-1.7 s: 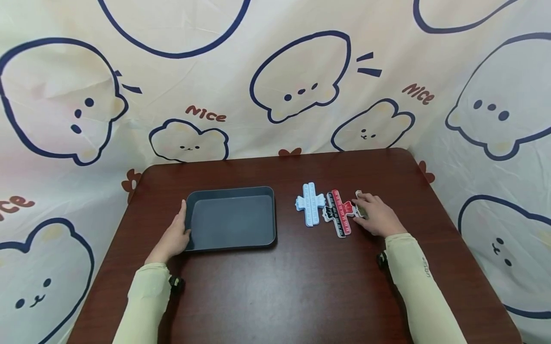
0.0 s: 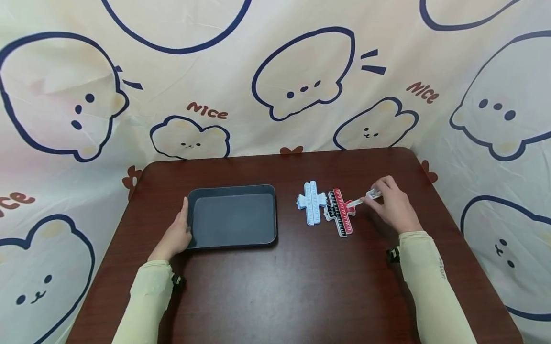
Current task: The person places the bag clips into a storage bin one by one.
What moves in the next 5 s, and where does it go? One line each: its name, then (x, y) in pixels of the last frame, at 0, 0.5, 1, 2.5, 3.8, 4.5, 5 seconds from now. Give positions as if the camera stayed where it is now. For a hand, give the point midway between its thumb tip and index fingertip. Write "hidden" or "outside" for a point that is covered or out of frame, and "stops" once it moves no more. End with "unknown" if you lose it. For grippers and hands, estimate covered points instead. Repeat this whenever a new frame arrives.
dark gray rectangular tray: (230, 218) (230, 218) (230, 218) (230, 217) (254, 216) stops
pale yellow bag clip: (364, 199) (368, 198) (369, 194) (364, 194) (319, 192) (287, 196) (265, 202)
left hand: (182, 213) (182, 214) (182, 214) (183, 213) (205, 211) stops
right hand: (361, 195) (366, 191) (368, 189) (364, 189) (320, 187) (286, 190) (263, 196)

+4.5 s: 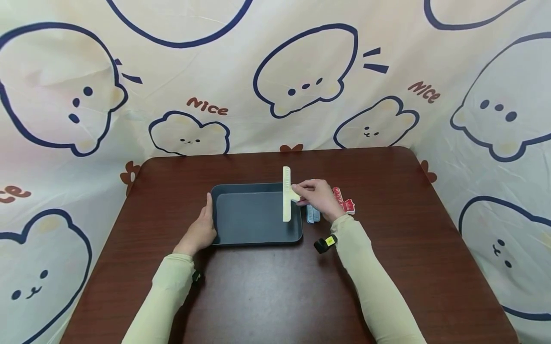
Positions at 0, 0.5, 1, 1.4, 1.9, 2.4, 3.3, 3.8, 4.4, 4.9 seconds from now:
pale yellow bag clip: (288, 194) (265, 200) (250, 201) (242, 205) (233, 209) (232, 213) (230, 216) (225, 217) stops
right hand: (287, 189) (263, 194) (249, 196) (241, 199) (232, 203) (230, 207) (229, 211) (224, 212) stops

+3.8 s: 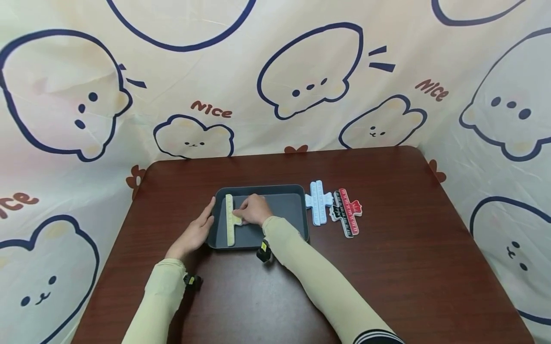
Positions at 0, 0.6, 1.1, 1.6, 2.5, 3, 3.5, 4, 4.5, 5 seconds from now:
right hand: (229, 215) (227, 216) (227, 215) (233, 208) (304, 194) (342, 197) (351, 203) (349, 206) (349, 203) (350, 197)

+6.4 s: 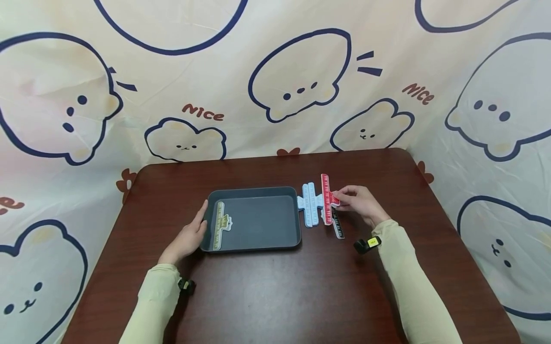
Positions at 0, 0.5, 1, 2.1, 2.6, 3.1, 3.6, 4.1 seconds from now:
red bag clip: (328, 200) (319, 196) (303, 196) (275, 198) (267, 199) (263, 204) (255, 205) (249, 207)
right hand: (328, 195) (318, 192) (303, 191) (276, 194) (267, 194) (263, 200) (256, 201) (251, 203)

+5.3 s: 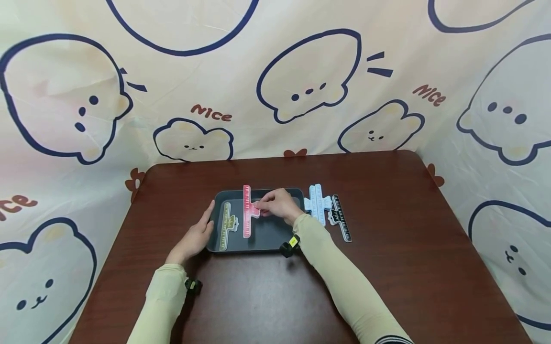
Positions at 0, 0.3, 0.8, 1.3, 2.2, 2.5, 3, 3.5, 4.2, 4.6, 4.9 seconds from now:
red bag clip: (248, 210) (247, 211) (245, 214) (244, 216) (245, 222) stops
right hand: (249, 207) (248, 207) (246, 209) (246, 211) (244, 216) (243, 219) (242, 220) (242, 220) (243, 220) (244, 217) (250, 212)

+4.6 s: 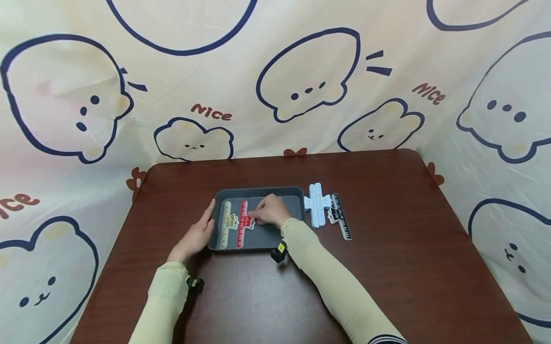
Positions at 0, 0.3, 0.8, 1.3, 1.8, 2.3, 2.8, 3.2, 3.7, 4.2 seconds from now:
light blue bag clip: (320, 203) (320, 203) (320, 203) (320, 203) (320, 203) (320, 203) (322, 201) (320, 200) (318, 198) (317, 191)
right hand: (244, 216) (250, 211) (276, 197) (312, 193) (321, 199) (319, 201) (319, 197) (318, 197) (318, 196) (319, 190)

